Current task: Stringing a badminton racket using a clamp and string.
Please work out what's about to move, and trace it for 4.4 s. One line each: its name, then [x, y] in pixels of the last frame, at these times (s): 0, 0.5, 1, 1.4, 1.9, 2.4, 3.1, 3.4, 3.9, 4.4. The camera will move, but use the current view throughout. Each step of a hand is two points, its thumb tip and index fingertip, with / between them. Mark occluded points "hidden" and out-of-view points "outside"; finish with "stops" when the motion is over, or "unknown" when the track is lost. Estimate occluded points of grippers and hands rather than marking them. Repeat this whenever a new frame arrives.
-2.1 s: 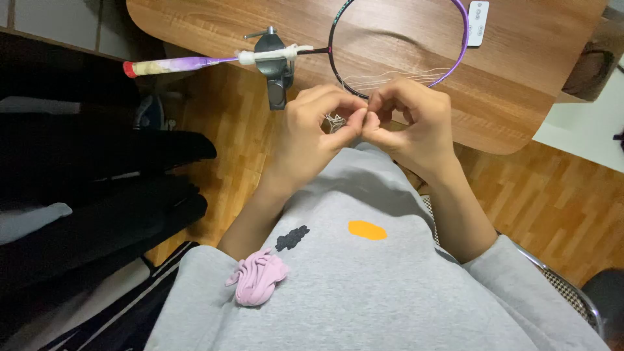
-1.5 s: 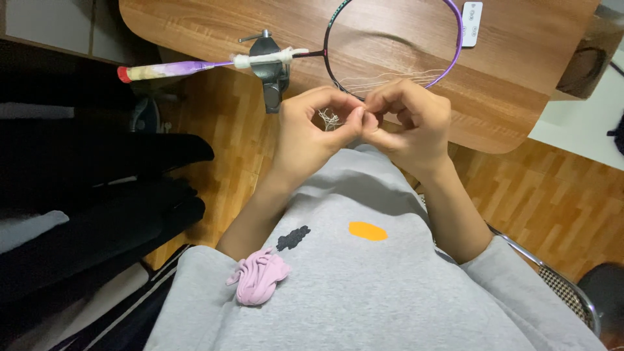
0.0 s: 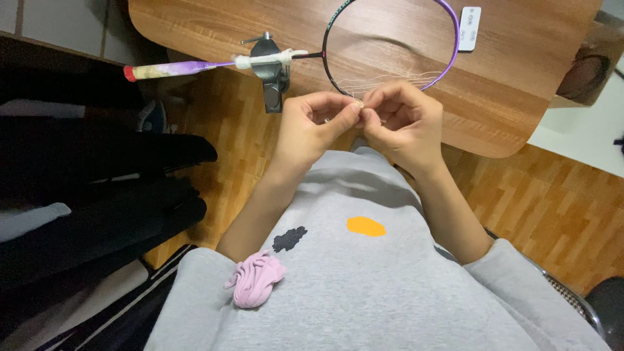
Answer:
white racket string: [355, 104] [359, 100] [336, 122] [367, 110] [339, 124] [337, 129] [345, 131] [344, 129] [346, 125] [337, 117]
left hand: [355, 110]/[359, 107] [358, 108]/[362, 103] [362, 118]/[361, 113] [368, 120]/[370, 115] [367, 120]/[368, 115] [369, 127]/[364, 122] [372, 128]/[367, 121] [375, 131]/[370, 125] [370, 124]/[372, 121] [363, 110]/[361, 106]
right hand: [363, 114]/[372, 105] [366, 110]/[372, 103] [364, 119]/[375, 110] [371, 118]/[381, 115] [374, 115]/[379, 109] [375, 125]/[383, 114] [377, 123]/[386, 117] [377, 129]/[385, 120] [375, 126]/[388, 117] [367, 110]/[374, 102]

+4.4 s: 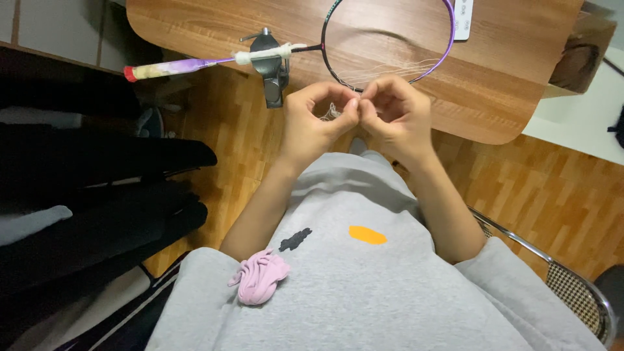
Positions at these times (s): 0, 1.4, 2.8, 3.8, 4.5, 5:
white racket string: [331, 112] [343, 105] [337, 133] [329, 114] [335, 112] [335, 112]
left hand: [357, 104]/[355, 101] [366, 99]/[363, 91] [340, 102]/[350, 106] [331, 95]/[335, 93] [334, 91]/[339, 92] [337, 90]/[342, 86]
right hand: [361, 105]/[367, 97] [377, 93]/[380, 90] [349, 106]/[347, 93] [347, 95]/[347, 88] [350, 91]/[350, 85] [351, 88]/[354, 84]

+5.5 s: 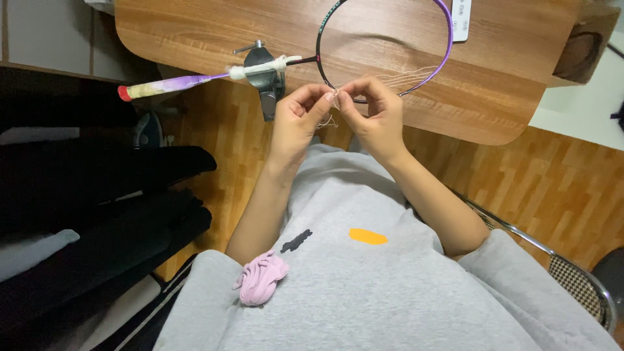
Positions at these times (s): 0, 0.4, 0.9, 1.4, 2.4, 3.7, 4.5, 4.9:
white racket string: [330, 117] [331, 117] [320, 119] [319, 122] [325, 122] [325, 114] [355, 119] [351, 127]
left hand: [330, 96]/[334, 94] [332, 96]/[342, 90] [321, 94]/[329, 91] [321, 95]/[329, 93] [331, 99]/[337, 92] [339, 106]/[337, 100] [354, 109]/[354, 108] [347, 108]/[347, 106]
right hand: [339, 97]/[343, 92] [348, 96]/[351, 91] [360, 86]/[363, 83] [357, 87]/[360, 84] [346, 97]/[351, 92] [344, 106]/[350, 99] [361, 106]/[364, 103] [355, 112]/[355, 106]

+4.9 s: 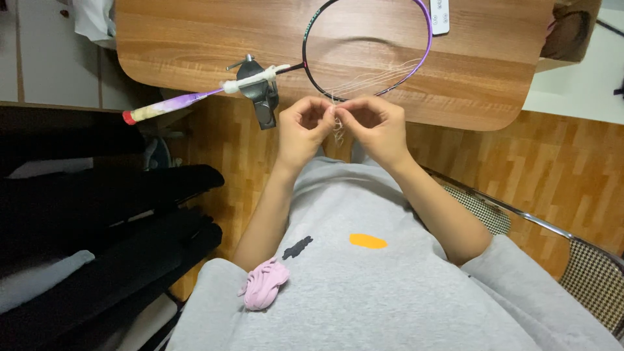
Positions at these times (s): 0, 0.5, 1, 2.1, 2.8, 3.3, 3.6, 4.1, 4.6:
white racket string: [338, 129] [329, 120] [334, 128] [329, 114] [337, 128] [317, 137] [318, 136] [319, 137] [326, 130]
left hand: [333, 110]/[333, 109] [331, 119]/[329, 121] [325, 113]/[330, 113] [323, 107]/[325, 106] [314, 108]/[318, 106] [314, 111]/[318, 107] [317, 114]/[321, 107] [318, 114]/[321, 110] [323, 119]/[326, 119]
right hand: [341, 113]/[340, 108] [334, 123]/[339, 118] [334, 117]/[335, 110] [335, 115]/[336, 108] [336, 111]/[323, 98] [330, 114]/[325, 112] [332, 110]/[331, 111] [330, 113]/[330, 113] [330, 114]/[329, 108]

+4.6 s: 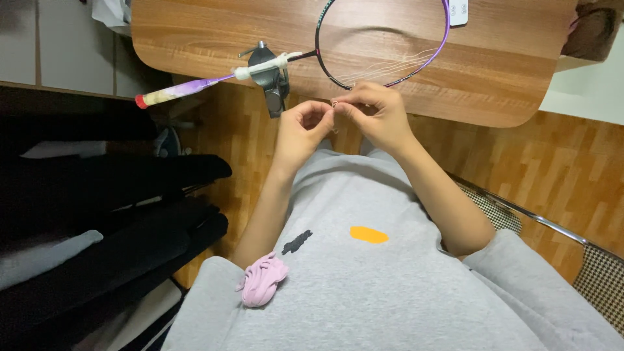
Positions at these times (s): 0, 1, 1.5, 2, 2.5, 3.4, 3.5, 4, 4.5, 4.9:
white racket string: [334, 125] [325, 129] [327, 128] [323, 129] [326, 129] [332, 132] [330, 134] [336, 114] [333, 135] [328, 129]
right hand: [339, 108]/[338, 102] [351, 96]/[347, 101] [349, 95]/[346, 100] [342, 102]/[340, 104] [340, 108]/[343, 107] [343, 110]/[347, 105] [342, 107]/[345, 105] [348, 94]/[345, 99] [340, 122]/[337, 117] [350, 102]/[345, 103]

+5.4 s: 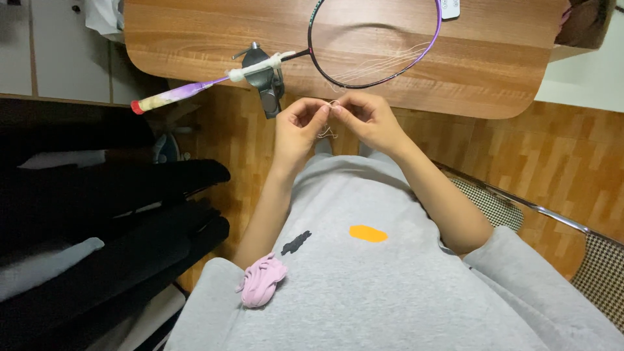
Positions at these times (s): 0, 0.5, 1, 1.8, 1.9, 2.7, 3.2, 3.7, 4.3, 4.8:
white racket string: [327, 130] [325, 131] [322, 139] [322, 131] [323, 130] [339, 137] [328, 134] [331, 124] [335, 127] [329, 125]
left hand: [326, 110]/[329, 107] [326, 111]/[326, 112] [331, 111]/[332, 111] [324, 106]/[327, 87] [328, 107]/[330, 90] [322, 110]/[327, 112] [314, 104]/[317, 102] [322, 105]/[324, 102] [326, 118]/[331, 102] [295, 105]/[299, 107]
right hand: [337, 111]/[334, 112] [338, 110]/[335, 106] [340, 105]/[333, 101] [338, 105]/[331, 102] [338, 107]/[332, 102] [332, 126]/[329, 126] [331, 127]/[325, 130] [336, 112]/[329, 110] [336, 111]/[331, 111] [337, 115]/[333, 116]

